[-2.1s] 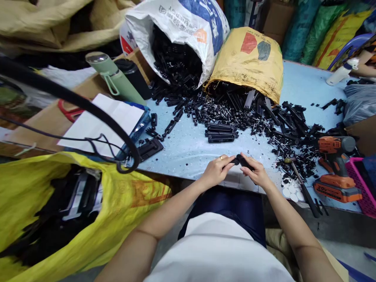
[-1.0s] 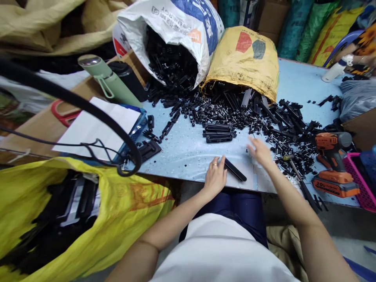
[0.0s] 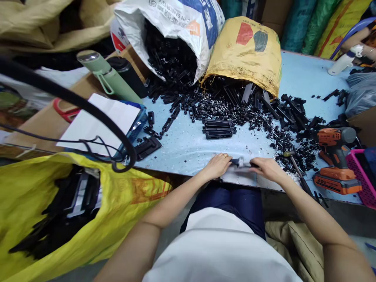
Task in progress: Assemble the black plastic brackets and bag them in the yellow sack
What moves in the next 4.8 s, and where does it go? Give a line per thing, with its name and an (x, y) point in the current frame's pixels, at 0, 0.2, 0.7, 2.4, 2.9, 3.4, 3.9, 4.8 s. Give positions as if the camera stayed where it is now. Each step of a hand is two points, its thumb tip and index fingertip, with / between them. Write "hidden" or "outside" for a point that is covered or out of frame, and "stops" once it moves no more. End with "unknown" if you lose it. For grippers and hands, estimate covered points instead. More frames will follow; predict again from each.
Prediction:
left hand: (231, 163)/(232, 159) (240, 171)/(237, 161) (241, 179)/(237, 162) (226, 155)/(225, 149) (203, 113)/(202, 111) (207, 138)/(209, 138) (207, 161)/(210, 161) (213, 168)/(216, 161)
right hand: (247, 166)/(248, 163) (245, 175)/(249, 173) (244, 175)/(250, 172) (306, 210)/(302, 205) (263, 170)/(261, 170) (252, 128)/(250, 127) (249, 135)/(248, 133) (240, 163)/(236, 164)

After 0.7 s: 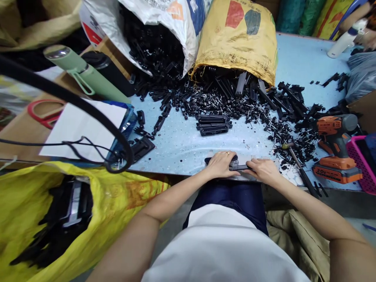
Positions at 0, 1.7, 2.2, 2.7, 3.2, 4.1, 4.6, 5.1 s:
black plastic bracket body: (222, 161) (225, 162) (223, 160) (223, 160) (223, 160) (222, 162) (228, 157) (229, 165)
left hand: (240, 175)/(235, 158) (223, 152)/(222, 145) (197, 108)/(196, 106) (202, 135)/(204, 135) (204, 159)/(207, 159) (210, 165)/(213, 158) (232, 163)/(228, 152) (233, 158)/(224, 161)
right hand: (243, 171)/(249, 168) (307, 202)/(303, 197) (262, 165)/(260, 164) (249, 122)/(247, 120) (246, 128)/(246, 127) (238, 159)/(234, 160) (242, 166)/(251, 160) (241, 169)/(252, 166)

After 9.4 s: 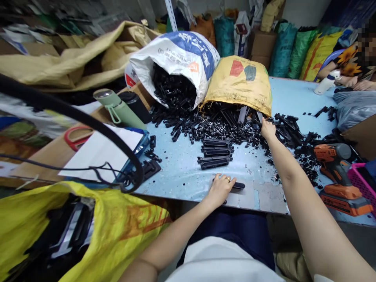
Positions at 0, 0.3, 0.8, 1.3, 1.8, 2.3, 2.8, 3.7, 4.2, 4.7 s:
black plastic bracket body: (233, 185) (226, 182) (227, 184) (225, 186) (221, 188) (234, 186) (234, 186) (234, 187) (233, 189) (234, 185)
long black plastic strip: hidden (259, 138) (246, 177) (247, 194) (249, 192) (254, 197) (257, 196) stops
left hand: (227, 183)/(235, 178) (221, 183)/(227, 177) (225, 184)/(229, 178) (242, 198)/(237, 184) (238, 198)/(234, 187) (248, 151)/(251, 148) (223, 164)/(226, 163) (221, 179)/(224, 178) (219, 180)/(225, 178) (245, 201)/(242, 185)
right hand: (263, 126)/(261, 120) (257, 139)/(255, 136) (250, 181)/(252, 177) (244, 197)/(249, 194) (244, 194)/(244, 190) (251, 199)/(255, 195) (256, 151)/(252, 151) (248, 184)/(247, 187) (247, 191)/(243, 189) (248, 196)/(245, 184)

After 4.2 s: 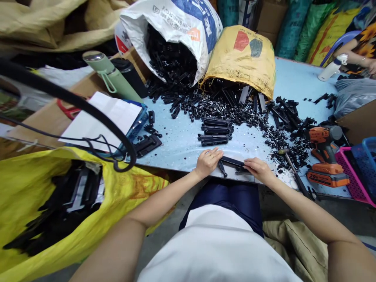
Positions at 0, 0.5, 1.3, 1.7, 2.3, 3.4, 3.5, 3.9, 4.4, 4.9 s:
black plastic bracket body: (232, 163) (232, 161) (236, 168) (249, 210) (218, 149) (213, 151) stops
long black plastic strip: (251, 172) (254, 171) (249, 173) (264, 220) hidden hidden hidden hidden hidden hidden
black plastic bracket body: hidden hidden hidden hidden (262, 97) (250, 163) (248, 163) (243, 161) (243, 159) (237, 156)
short black plastic arm: hidden hidden hidden hidden hidden hidden (232, 166) (233, 158) (238, 158) (228, 154)
left hand: (219, 155)/(224, 154) (241, 175)/(239, 161) (240, 163)/(230, 164) (231, 201)/(248, 200) (219, 153)/(221, 145) (217, 154)/(225, 154) (225, 164)/(230, 165) (235, 159)/(238, 151) (236, 159)/(239, 149) (229, 157)/(233, 151)
right hand: (244, 165)/(241, 164) (245, 171)/(243, 161) (248, 176)/(255, 174) (263, 194)/(244, 187) (258, 104)/(262, 99) (250, 168)/(247, 157) (247, 166)/(244, 157) (242, 158)/(237, 149) (241, 163)/(242, 147) (235, 160)/(232, 149)

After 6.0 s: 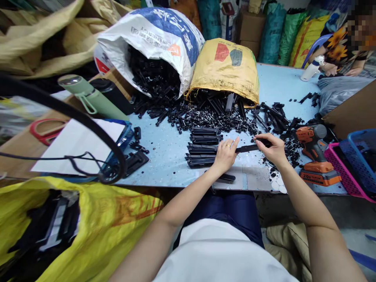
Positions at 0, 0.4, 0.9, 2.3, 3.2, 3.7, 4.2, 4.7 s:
black plastic bracket body: (224, 178) (224, 178) (217, 173) (233, 174) (229, 173) stops
long black plastic strip: (249, 147) (239, 148) (240, 184) (249, 181) (249, 181) (249, 181) (245, 180) (245, 180)
left hand: (237, 151)/(239, 142) (229, 160)/(228, 159) (225, 176)/(230, 170) (255, 147)/(257, 149) (216, 171)/(217, 170) (217, 175)/(220, 169) (240, 189)/(238, 171) (236, 186)/(236, 171)
right hand: (256, 140)/(253, 137) (247, 150)/(251, 136) (239, 187)/(243, 183) (259, 163)/(257, 161) (246, 158)/(246, 157) (242, 171)/(242, 173) (243, 184)/(238, 175) (245, 181)/(247, 173)

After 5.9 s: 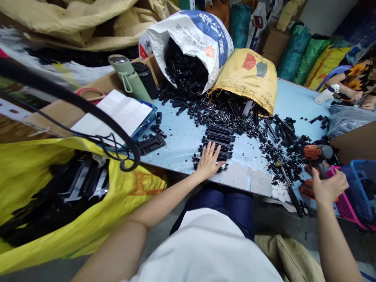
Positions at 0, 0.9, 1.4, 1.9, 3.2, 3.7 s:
orange cordless driver: (317, 170) (263, 129) (232, 106) (226, 114) (203, 142) (251, 120)

